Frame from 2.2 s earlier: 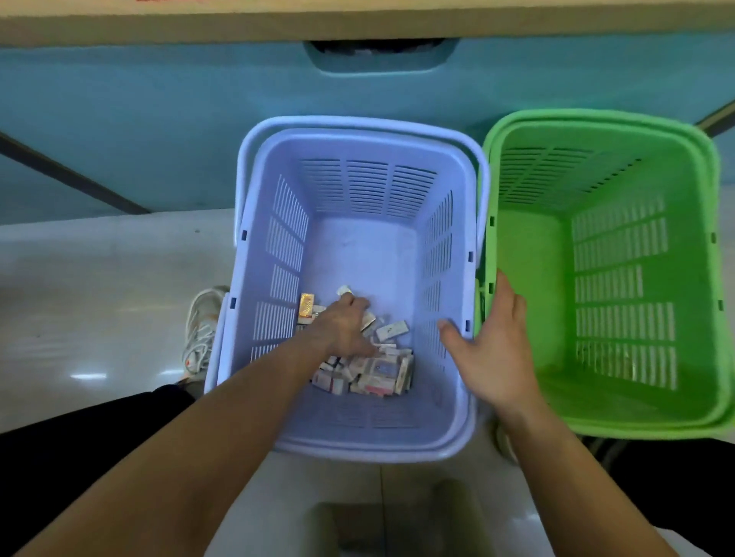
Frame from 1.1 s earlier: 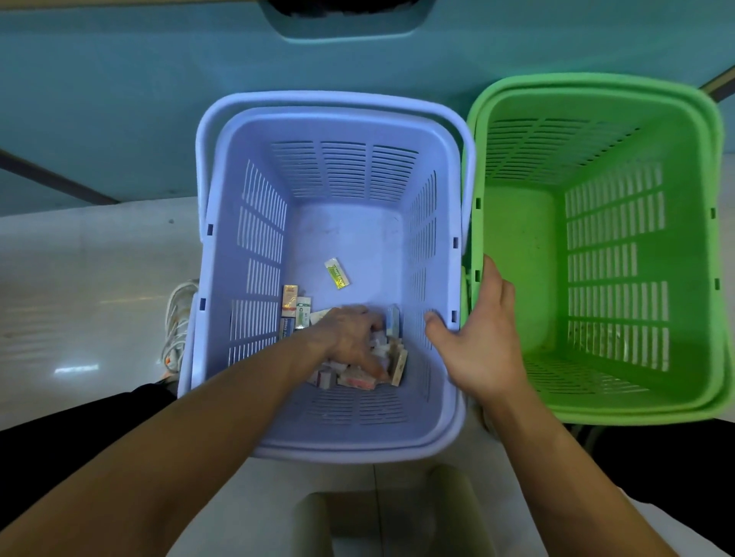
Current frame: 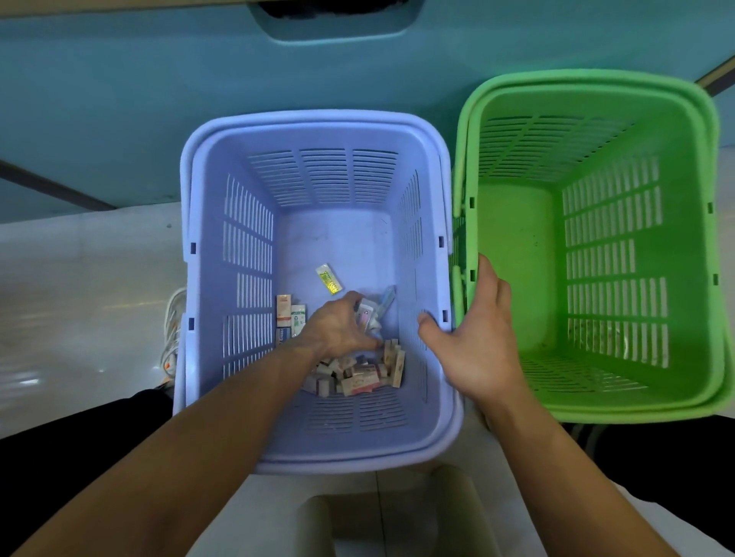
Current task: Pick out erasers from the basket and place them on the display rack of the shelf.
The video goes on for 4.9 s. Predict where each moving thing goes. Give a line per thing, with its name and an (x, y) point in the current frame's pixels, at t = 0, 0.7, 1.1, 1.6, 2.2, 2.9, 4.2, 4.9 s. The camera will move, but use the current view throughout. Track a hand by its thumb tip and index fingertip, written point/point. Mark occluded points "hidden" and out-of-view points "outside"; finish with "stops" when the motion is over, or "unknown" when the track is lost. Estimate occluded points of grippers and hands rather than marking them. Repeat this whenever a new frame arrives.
lavender plastic shopping basket: (322, 289) (327, 285) (335, 261) stops
handful of white wrapped erasers: (367, 316) (354, 289) (315, 289) (282, 289) (305, 233) outside outside outside
white eraser with orange picture: hidden hidden (375, 281) (340, 275) (375, 236) outside outside hidden
left hand: (382, 343)/(368, 306) (366, 308)/(347, 283) (356, 307)/(335, 265) (311, 284)/(290, 248) (350, 227)/(335, 179) outside outside unknown
right hand: (421, 316)/(477, 254) (419, 311)/(481, 253) (361, 279)/(344, 283) (337, 301)/(340, 257) (371, 246)/(381, 198) outside outside outside

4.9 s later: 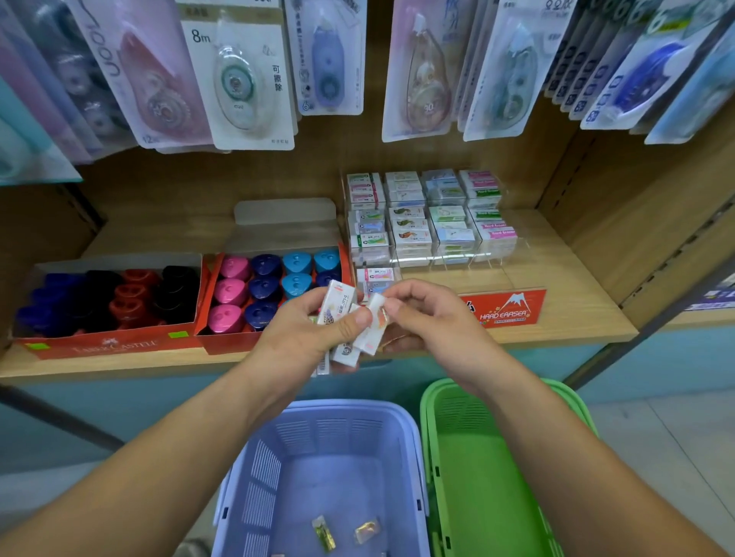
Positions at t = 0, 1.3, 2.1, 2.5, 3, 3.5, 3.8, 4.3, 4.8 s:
handful of white wrapped erasers: (339, 325) (334, 316) (323, 320) (333, 320) (333, 314) (337, 323) (327, 314) (334, 318) (327, 313)
white eraser with orange picture: (372, 324) (419, 288) stops
white eraser with brown picture: hidden hidden (405, 311) (419, 261) (413, 273) (413, 273) (413, 273) hidden hidden
white eraser with dark picture: hidden hidden hidden hidden hidden (361, 313) (377, 308) (422, 276) hidden
pale blue and green eraser: hidden hidden hidden hidden hidden (341, 312) (334, 302) (342, 310) (364, 310)
left hand: (372, 318)/(368, 301) (362, 310)/(351, 296) (356, 309)/(353, 305) (353, 311)/(354, 308) (356, 310)/(351, 302) (374, 323)/(364, 308) (351, 315)/(353, 301) (350, 321)/(352, 304) (362, 314)/(354, 294)
right hand: (384, 305)/(378, 305) (429, 257)/(423, 250) (422, 311)/(416, 296) (431, 255)/(432, 247) (427, 255)/(432, 245) (374, 316)/(371, 308) (398, 301)/(397, 292) (435, 272)/(432, 264) (404, 283)/(393, 275)

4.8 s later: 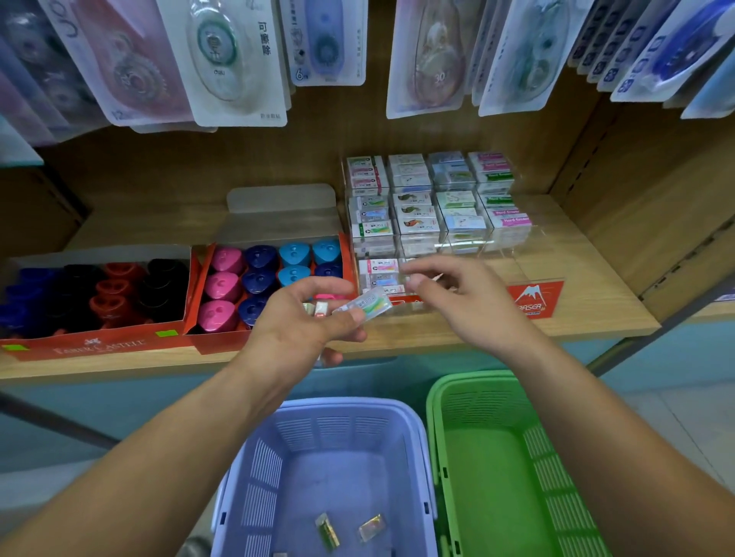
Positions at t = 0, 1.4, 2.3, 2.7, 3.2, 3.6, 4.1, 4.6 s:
handful of white wrapped erasers: (327, 310) (301, 318) (304, 352) (314, 348) (302, 330) (299, 318) hidden hidden
pale blue and green eraser: (367, 306) (463, 224) stops
white eraser with pink label: hidden (312, 327) (367, 320) (378, 320) (383, 252) (380, 262) stops
white eraser with pale green print: hidden hidden hidden hidden hidden hidden (335, 310) (367, 307)
left hand: (365, 312)/(357, 290) (329, 301)/(328, 289) (354, 322)/(345, 308) (357, 330)/(349, 308) (311, 333)/(316, 294) (311, 316)/(306, 287) (321, 313)/(319, 290) (365, 316)/(352, 293)
right hand: (411, 277)/(399, 268) (341, 309)/(334, 296) (370, 336)/(365, 316) (390, 324)/(389, 304) (386, 247)/(394, 234) (395, 251)/(392, 242) (349, 318)/(342, 299) (377, 300)/(373, 280)

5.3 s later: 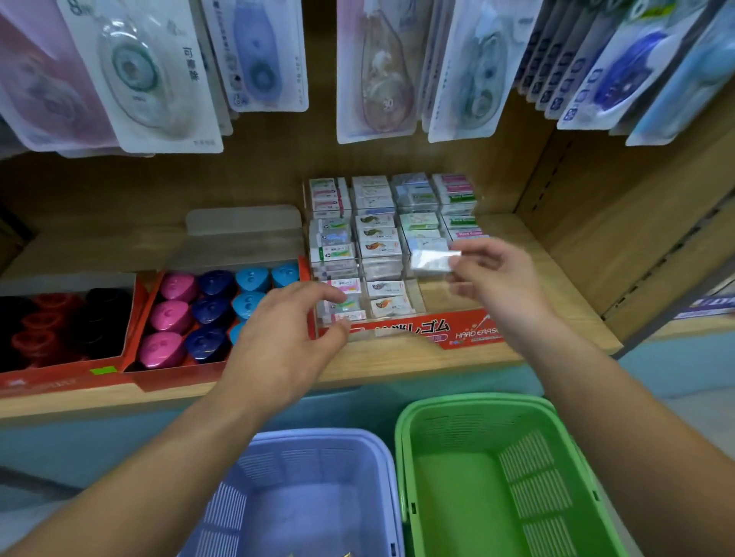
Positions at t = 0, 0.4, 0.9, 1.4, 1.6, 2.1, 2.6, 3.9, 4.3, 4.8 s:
lavender plastic shopping basket: (299, 515) (299, 515) (299, 515) (299, 515) (299, 515) outside outside outside outside outside
white eraser with pale green print: (435, 261) (427, 228) (426, 235) hidden hidden hidden hidden hidden hidden hidden
left hand: (347, 319)/(346, 295) (342, 328)/(342, 296) (311, 368)/(317, 336) outside outside outside outside outside stops
right hand: (454, 265)/(452, 249) (441, 222)/(446, 219) (432, 291)/(434, 283) outside/(294, 547) outside/(297, 548) outside outside outside outside outside

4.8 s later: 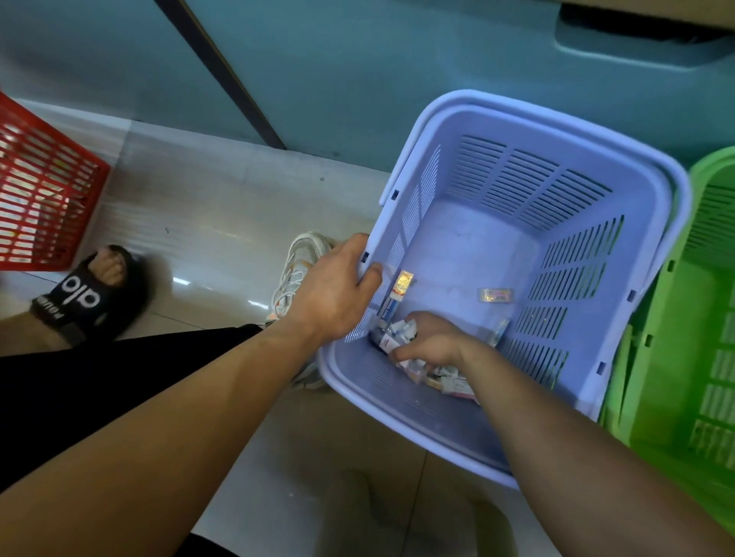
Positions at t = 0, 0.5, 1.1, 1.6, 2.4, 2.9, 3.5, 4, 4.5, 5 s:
lavender plastic shopping basket: (500, 287) (496, 304) stops
handful of assorted wrapped erasers: (400, 334) (493, 262) (541, 260) (490, 261) (479, 266) (455, 265) (454, 263) (456, 260) (465, 257) (507, 270)
white eraser with green stripe: hidden hidden hidden hidden (516, 271) (507, 272) (483, 268) (483, 261) (482, 262) (525, 285)
left hand: (379, 258)/(379, 246) (443, 262)/(430, 230) (499, 245)/(506, 228) (484, 249)/(475, 241) (483, 256)/(473, 243) (464, 254)/(460, 243) (476, 249)/(463, 241) (483, 248)/(468, 239) (498, 237)/(487, 236) (550, 266)/(522, 245)
right hand: (391, 361)/(396, 341) (469, 253)/(486, 245) (527, 250)/(538, 236) (489, 265)/(493, 244) (485, 261)/(493, 251) (491, 271)/(488, 253) (481, 261)/(475, 247) (490, 251)/(494, 245) (492, 248)/(482, 240) (580, 269)/(574, 266)

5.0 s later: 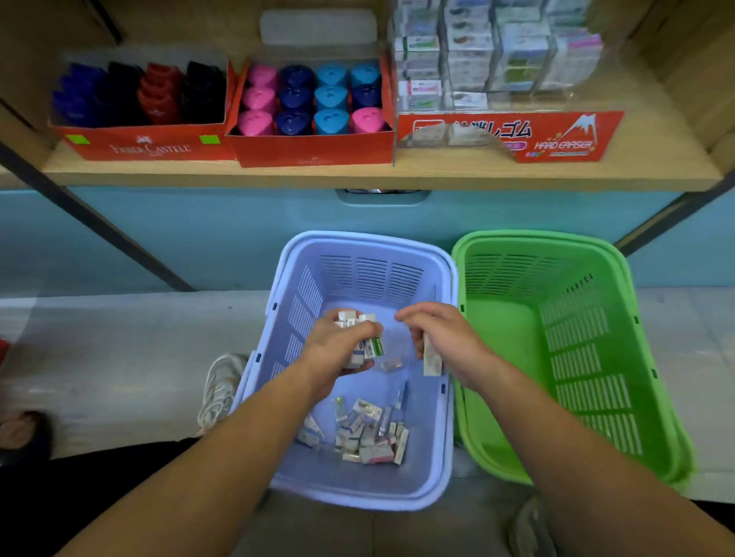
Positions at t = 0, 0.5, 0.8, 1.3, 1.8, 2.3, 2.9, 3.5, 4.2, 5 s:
handful of assorted wrapped erasers: (359, 338) (414, 334) (428, 333) (429, 264) (431, 162) (410, 116) (393, 111) (407, 115) (404, 112) (421, 94)
white eraser with faint print: (432, 356) (462, 348) (477, 345) (482, 260) (539, 154) (540, 95) (538, 53) (526, 23) stops
white eraser with green stripe: (374, 345) (430, 344) (442, 346) (441, 280) (451, 180) (430, 131) (413, 124) (430, 125) (444, 95) (574, 16)
left hand: (383, 327)/(365, 318) (439, 329)/(421, 313) (454, 333)/(435, 315) (459, 261)/(442, 240) (469, 160)/(450, 138) (445, 107)/(428, 88) (422, 102)/(404, 90) (447, 103)/(421, 93) (448, 76)/(426, 88) (462, 82)/(441, 66)
right hand: (403, 324)/(397, 324) (459, 337)/(460, 302) (476, 324)/(473, 317) (492, 269)/(489, 250) (568, 156)/(568, 130) (557, 100)/(568, 80) (563, 42)/(564, 28) (543, 82)/(532, 83) (450, 107)/(444, 97) outside

